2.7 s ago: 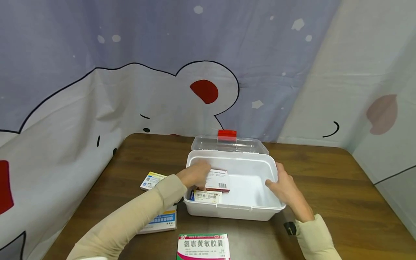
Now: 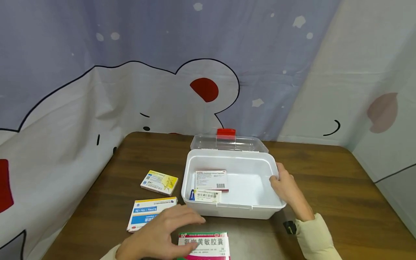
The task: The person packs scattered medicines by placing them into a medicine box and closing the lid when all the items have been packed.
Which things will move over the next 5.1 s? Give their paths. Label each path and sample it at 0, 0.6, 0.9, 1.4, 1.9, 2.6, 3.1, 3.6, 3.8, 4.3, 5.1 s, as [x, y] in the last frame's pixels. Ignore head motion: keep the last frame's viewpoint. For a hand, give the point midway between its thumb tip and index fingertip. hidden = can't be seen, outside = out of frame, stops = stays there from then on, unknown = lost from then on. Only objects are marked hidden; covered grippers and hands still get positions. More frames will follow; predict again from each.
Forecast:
green, pink and white medicine carton: [203, 248] [204, 247] [204, 248] [209, 247] [218, 244] [235, 177] [239, 172] [241, 171] [244, 171] [249, 177] [246, 183]
left hand: [201, 232] [203, 246] [199, 247] [200, 246] [210, 240] [223, 179] [228, 174] [231, 171] [235, 171] [238, 179] [235, 186]

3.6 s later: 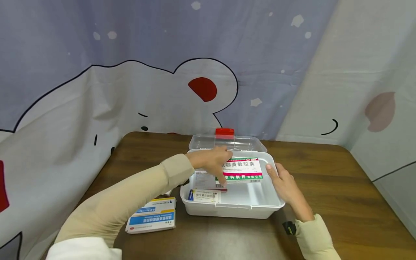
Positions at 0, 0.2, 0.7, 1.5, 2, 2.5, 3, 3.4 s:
green, pink and white medicine carton: [240, 170] [243, 171] [248, 177] [245, 182] stops
left hand: [230, 171] [233, 170] [237, 178] [234, 186] [233, 187] [233, 188] [235, 177] [237, 170]

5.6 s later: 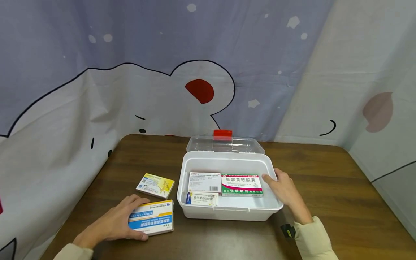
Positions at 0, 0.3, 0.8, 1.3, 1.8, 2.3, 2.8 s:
blue and white medicine carton: [150, 218] [150, 218] [149, 218] [145, 212] [143, 190] [165, 171] [199, 168]
left hand: [150, 215] [151, 216] [150, 217] [146, 210] [145, 190] [165, 172] [193, 168]

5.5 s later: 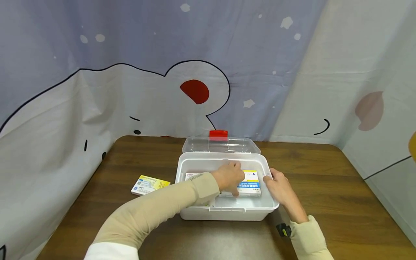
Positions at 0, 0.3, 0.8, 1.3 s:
left hand: [237, 188] [237, 189] [237, 188] [232, 169]

